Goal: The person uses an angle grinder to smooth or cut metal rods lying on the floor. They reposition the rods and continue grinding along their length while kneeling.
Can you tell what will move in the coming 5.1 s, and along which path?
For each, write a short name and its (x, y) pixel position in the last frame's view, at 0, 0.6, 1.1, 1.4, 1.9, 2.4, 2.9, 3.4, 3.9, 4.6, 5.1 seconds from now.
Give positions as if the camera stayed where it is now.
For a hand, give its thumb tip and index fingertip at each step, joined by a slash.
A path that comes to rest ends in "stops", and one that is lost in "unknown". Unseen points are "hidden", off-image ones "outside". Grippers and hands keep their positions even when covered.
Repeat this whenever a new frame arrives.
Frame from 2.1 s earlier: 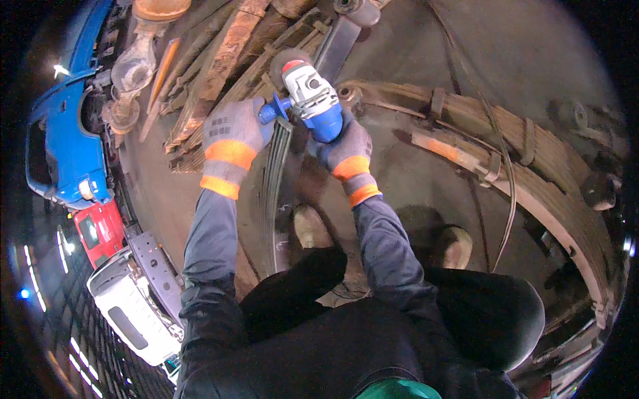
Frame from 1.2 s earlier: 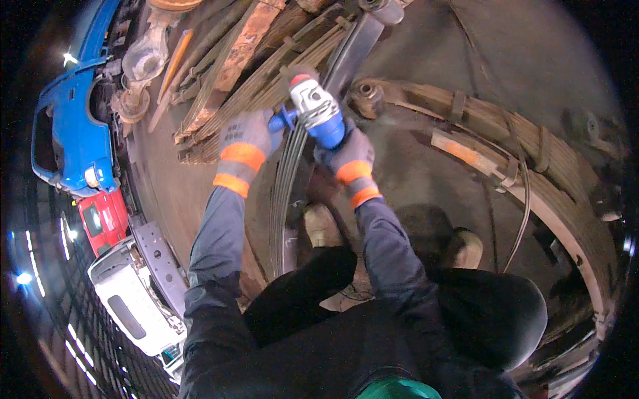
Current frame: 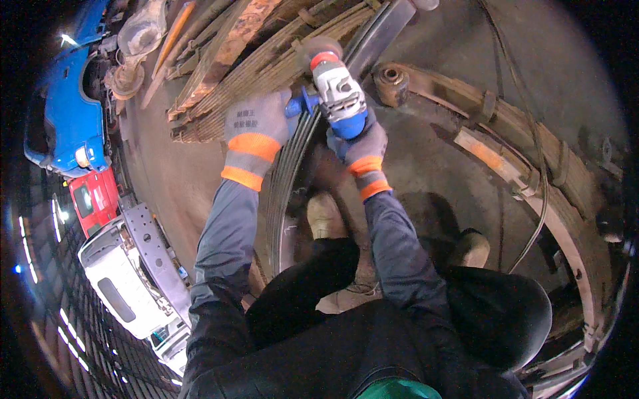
blue and silver angle grinder: (340, 100) (322, 116) (339, 124) (346, 125) (373, 82) (362, 64) (344, 80) (357, 70) (367, 74) (365, 77) (350, 72)
left hand: (291, 109)/(281, 107) (274, 128)/(265, 123) (294, 133)/(283, 130) (303, 139)/(288, 132) (316, 104)/(306, 98) (357, 94)/(352, 90) (349, 112)/(342, 102) (358, 111)/(355, 101) (360, 117)/(357, 109) (359, 118)/(356, 108) (352, 106)/(346, 100)
right hand: (330, 128)/(348, 107) (315, 149)/(334, 127) (328, 149)/(344, 131) (335, 153)/(353, 130) (370, 126)/(398, 92) (367, 102)/(383, 68) (363, 107)/(369, 81) (364, 117)/(368, 68) (387, 118)/(390, 70) (379, 127)/(389, 78) (348, 115)/(358, 78)

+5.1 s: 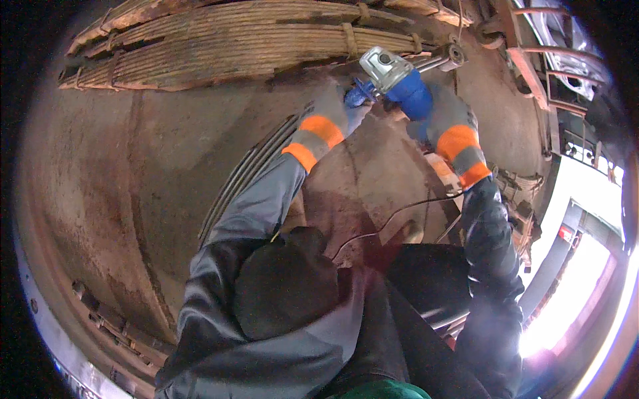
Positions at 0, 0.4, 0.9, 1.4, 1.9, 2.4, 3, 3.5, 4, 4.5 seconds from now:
blue and silver angle grinder: (401, 85) (386, 109) (383, 100) (421, 105) (481, 87) (463, 77) (416, 45) (353, 108) (356, 161) (338, 161)
left hand: (362, 105)/(348, 96) (301, 140)/(283, 126) (278, 104)/(277, 103) (313, 101)/(300, 96) (391, 62)/(372, 49) (372, 49)/(354, 27) (399, 17)/outside (525, 210)/(596, 173) (390, 288)/(405, 252) (318, 322)/(306, 308)
right hand: (413, 122)/(422, 98) (363, 152)/(375, 124) (366, 146)/(371, 129) (396, 146)/(398, 124) (437, 105)/(438, 94) (433, 102)/(430, 93) (431, 91)/(420, 87) (505, 57)/(485, 51) (436, 70)/(414, 83) (442, 206)/(410, 201)

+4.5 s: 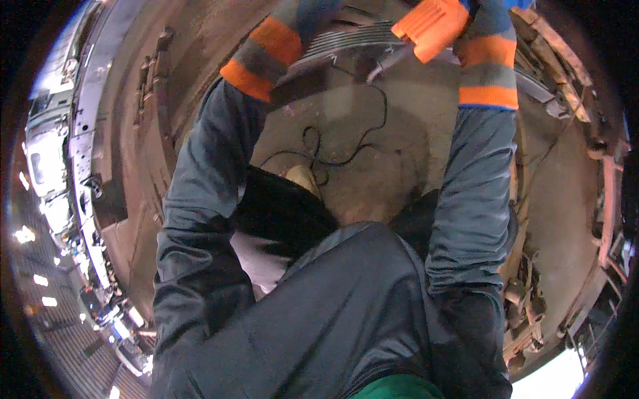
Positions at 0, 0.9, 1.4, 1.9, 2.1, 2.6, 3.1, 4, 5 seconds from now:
blue and silver angle grinder: (444, 18) (469, 97) (429, 121) (440, 132) (442, 136) stops
left hand: (366, 35)/(375, 13) (450, 149)/(444, 138) (428, 164)/(406, 155) (436, 179)/(427, 169) (436, 183)/(428, 176) (441, 193)/(434, 187) (452, 182)/(450, 175) (439, 208)/(438, 204) (207, 178)/(213, 174)
right hand: outside (531, 53)/(539, 36) (604, 170)/(603, 123) (594, 196)/(604, 144) (594, 205)/(607, 154) unknown

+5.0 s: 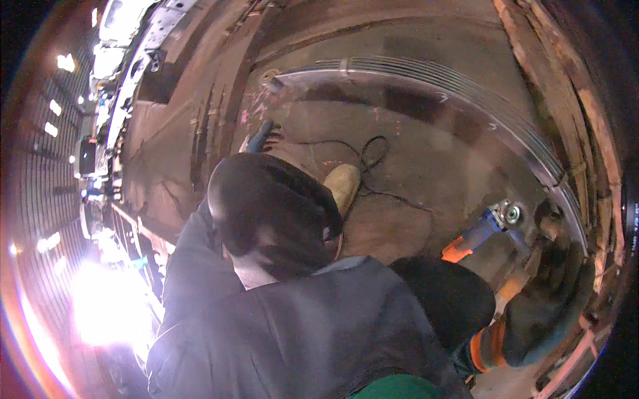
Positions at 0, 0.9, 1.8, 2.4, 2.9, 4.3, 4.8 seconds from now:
dark grey steel leaf spring pack: (469, 100) (469, 100) (476, 142) (476, 102) (486, 105) (482, 91) (492, 109)
left hand: (266, 124)/(273, 123) (248, 103)/(254, 103) (257, 56)/(262, 61) outside/(258, 1) outside outside (480, 46)/(487, 29)
right hand: (571, 276)/(581, 247) (492, 201)/(494, 187) (411, 212)/(435, 211) (393, 76)/(405, 78) (485, 73)/(501, 80) (489, 64)/(499, 72) (488, 27)/(496, 29)

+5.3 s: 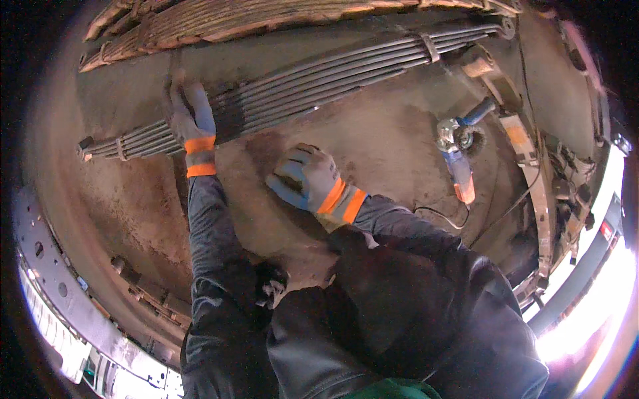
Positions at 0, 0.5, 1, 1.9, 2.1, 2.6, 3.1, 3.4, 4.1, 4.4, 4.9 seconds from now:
dark grey steel leaf spring pack: (295, 92) (290, 83) (279, 88) stops
left hand: (196, 84)/(182, 71) (209, 106)/(191, 85) (261, 167)/(254, 150) (256, 144)/(287, 135) (266, 153)/(292, 143) (281, 140)/(305, 136) (270, 138)/(298, 134) (273, 136)/(299, 135) (216, 261)/(217, 249) (231, 210)/(240, 202) (256, 193)/(254, 177)
right hand: (274, 181)/(279, 174) (274, 202)/(275, 189) (282, 188)/(286, 173) (328, 151)/(319, 149) (323, 149)/(315, 145) (328, 144)/(318, 143) (334, 135)/(324, 134) (342, 131)/(328, 132) (340, 124)/(321, 131) (370, 122)/(351, 124) (347, 156)/(349, 147)

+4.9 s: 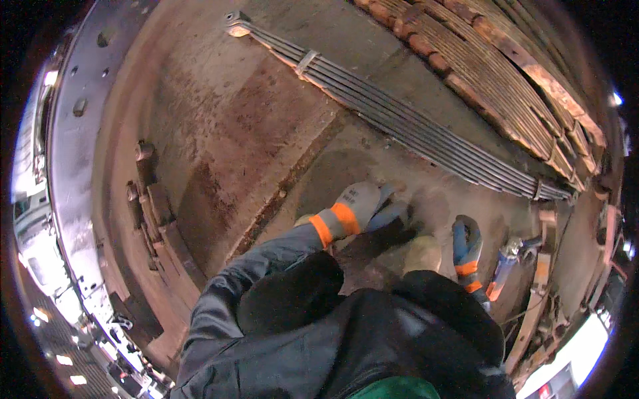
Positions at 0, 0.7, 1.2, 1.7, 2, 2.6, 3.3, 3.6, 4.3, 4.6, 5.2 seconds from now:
dark grey steel leaf spring pack: (434, 140) (434, 140) (434, 140) (435, 170) (418, 161) (418, 163) (425, 162) (414, 166) (415, 173) (435, 154) (472, 107)
left hand: (395, 206)/(393, 192) (354, 144)/(363, 147) (374, 148)/(382, 163) (359, 120)/(359, 128) (343, 121)/(364, 121) (340, 124)/(363, 118) (357, 112)/(365, 115) (350, 126)/(367, 128) (341, 144)/(363, 131) (350, 98)/(372, 109) (393, 22)/(407, 25)
right hand: (460, 222)/(460, 216) (452, 199)/(443, 198) (506, 205)/(494, 192) (529, 199)/(517, 185) (528, 205)/(516, 191) (515, 197)/(501, 186) (510, 204)/(505, 192) (509, 204)/(500, 191) (509, 199)/(493, 184) (524, 177)/(506, 173) (552, 169)/(525, 160)

